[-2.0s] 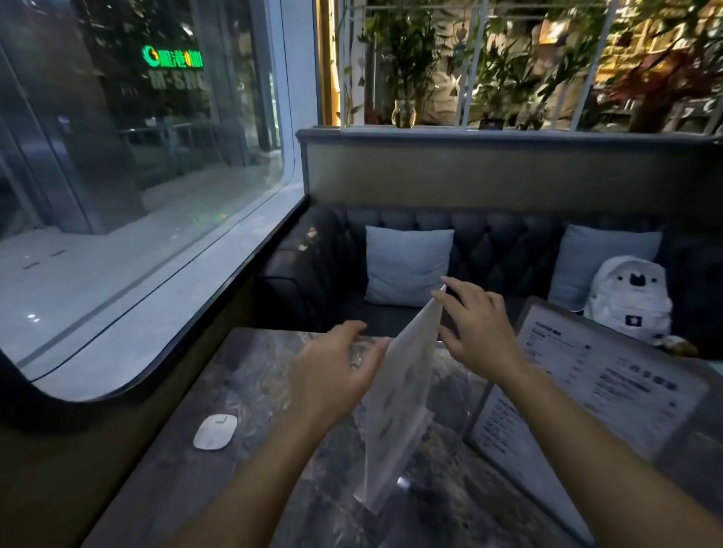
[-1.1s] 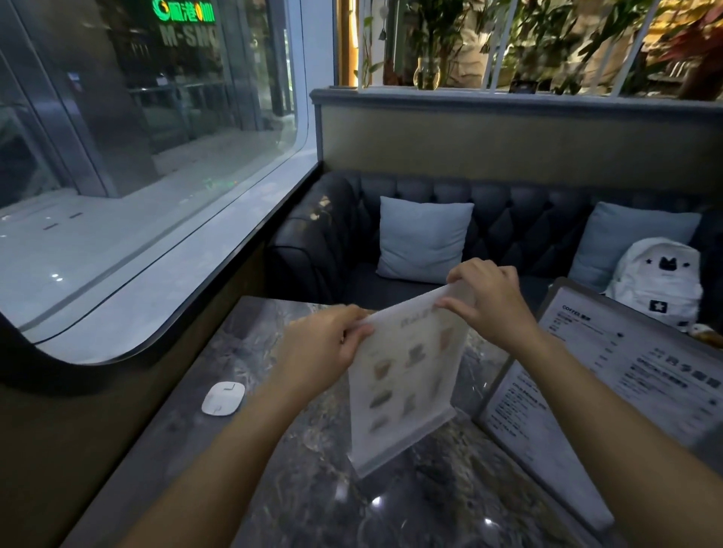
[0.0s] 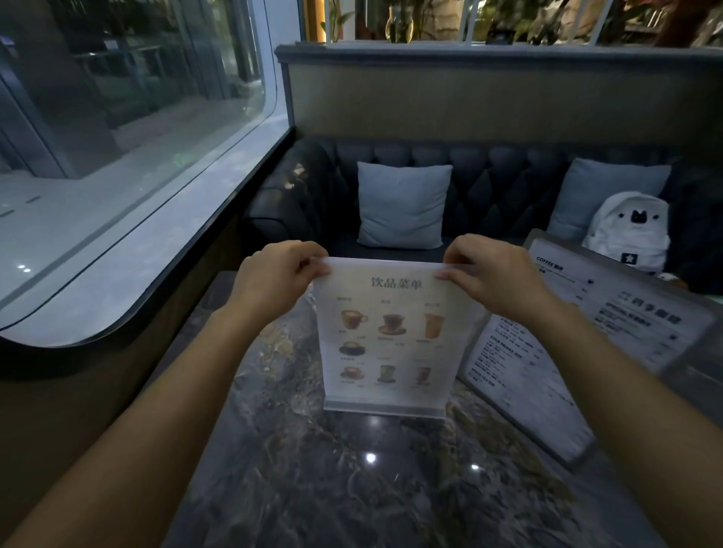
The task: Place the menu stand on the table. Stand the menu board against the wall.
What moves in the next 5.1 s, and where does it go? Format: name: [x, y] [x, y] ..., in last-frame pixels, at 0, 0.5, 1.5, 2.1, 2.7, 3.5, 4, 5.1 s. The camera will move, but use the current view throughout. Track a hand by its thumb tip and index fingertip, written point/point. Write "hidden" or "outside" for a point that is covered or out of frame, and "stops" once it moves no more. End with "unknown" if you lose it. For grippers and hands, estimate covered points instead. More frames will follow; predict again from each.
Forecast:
gray-framed coffee menu board: [576, 345] [576, 345] [589, 352] [571, 354] [583, 350] [582, 348] [566, 348] [548, 344]
left hand: [327, 258]/[325, 253] [324, 271]/[325, 266] [536, 229]/[519, 224] [576, 251]/[565, 246] [577, 261]/[557, 261] [577, 262]/[556, 263] [579, 283]/[516, 246] [491, 365]/[506, 378]
right hand: [437, 269]/[448, 264] [441, 277]/[453, 275] [631, 274]/[638, 273] [679, 303]/[681, 296] [669, 277]/[669, 273] [660, 274]/[659, 262] [665, 309]/[669, 292] [633, 372]/[619, 366]

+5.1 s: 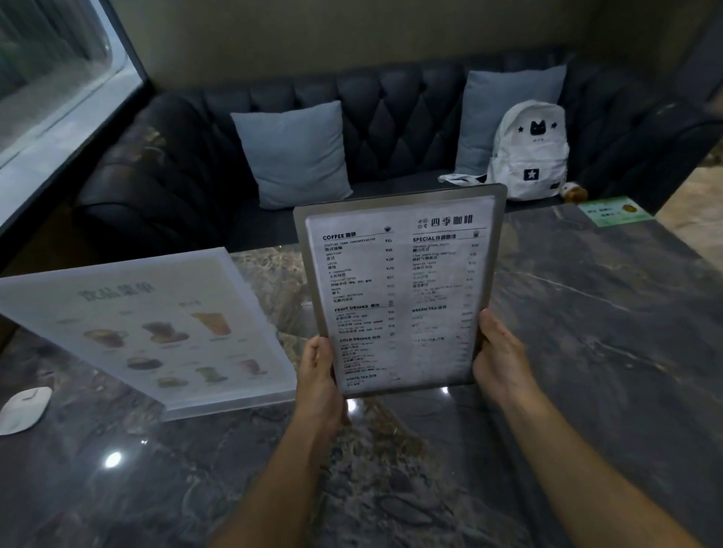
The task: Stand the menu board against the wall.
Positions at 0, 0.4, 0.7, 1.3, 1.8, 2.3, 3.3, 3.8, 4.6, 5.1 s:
gray-framed coffee menu board: [403, 294] [404, 293] [412, 253] [360, 264] outside outside outside outside outside outside
left hand: [329, 336]/[342, 347] [328, 331]/[336, 345] [328, 300]/[340, 315] [196, 357]/[232, 363] outside outside outside outside outside outside
right hand: [477, 310]/[462, 307] [477, 306]/[463, 302] [507, 265]/[486, 267] [573, 283]/[510, 280] outside/[120, 520] outside outside outside outside outside

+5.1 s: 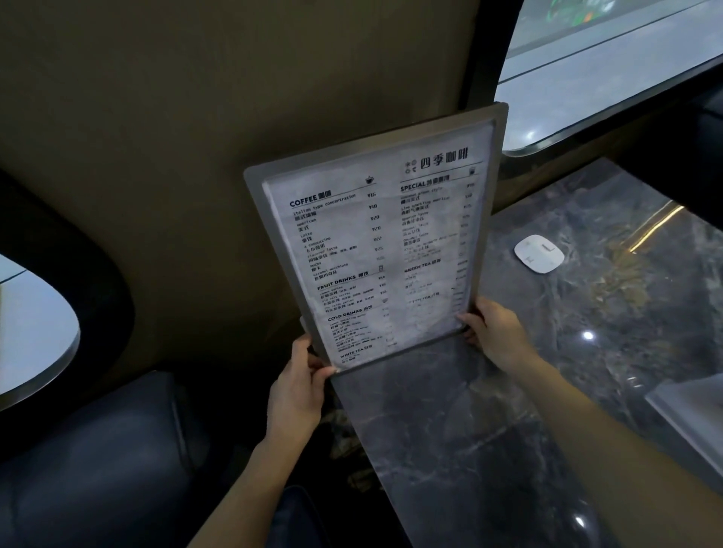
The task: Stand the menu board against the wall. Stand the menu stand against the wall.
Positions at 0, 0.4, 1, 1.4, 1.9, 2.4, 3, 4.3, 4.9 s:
clear acrylic menu stand with drink pictures: [697, 415] [697, 415] [697, 415] [697, 415] [697, 415] [697, 415] outside [692, 327] [570, 241]
gray-framed coffee menu board: [389, 249] [379, 229] [370, 223] [366, 221] [334, 230] stops
left hand: [331, 365]/[315, 333] [331, 348]/[311, 315] [335, 346]/[317, 318] [335, 347]/[323, 325] [361, 356]/[351, 361] outside outside [647, 326]/[682, 337] [522, 247]/[537, 248]
right hand: [461, 314]/[468, 320] [453, 290]/[450, 290] [446, 275]/[457, 281] [444, 278]/[456, 283] [481, 312]/[494, 294] outside outside outside [707, 268]/[699, 256]

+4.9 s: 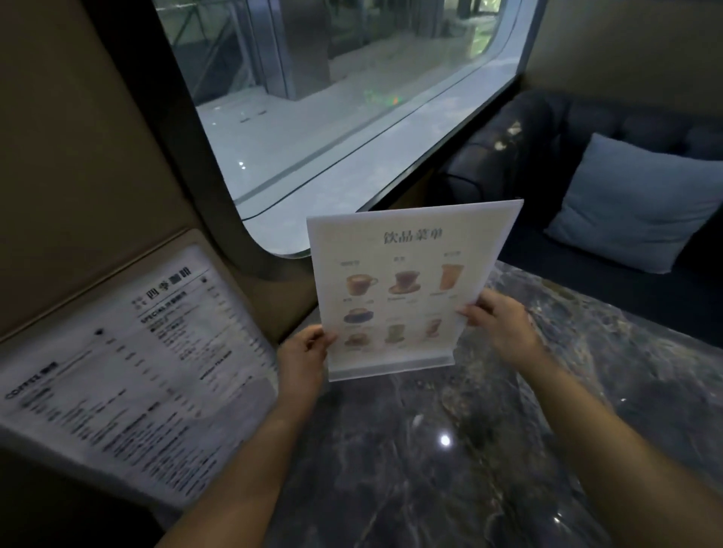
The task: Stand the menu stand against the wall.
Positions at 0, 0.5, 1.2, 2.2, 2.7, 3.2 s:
clear acrylic menu stand with drink pictures: [401, 294] [385, 296] [373, 282] [334, 261] [314, 253] [306, 249]
left hand: [333, 333]/[342, 332] [320, 340]/[326, 341] [320, 332]/[330, 339] [297, 313]/[307, 315] [301, 307]/[285, 308] [311, 308]/[284, 306]
right hand: [460, 307]/[454, 298] [437, 318]/[441, 317] [405, 305]/[422, 304] [370, 270]/[384, 270] [352, 262]/[364, 258] [347, 261]/[357, 253]

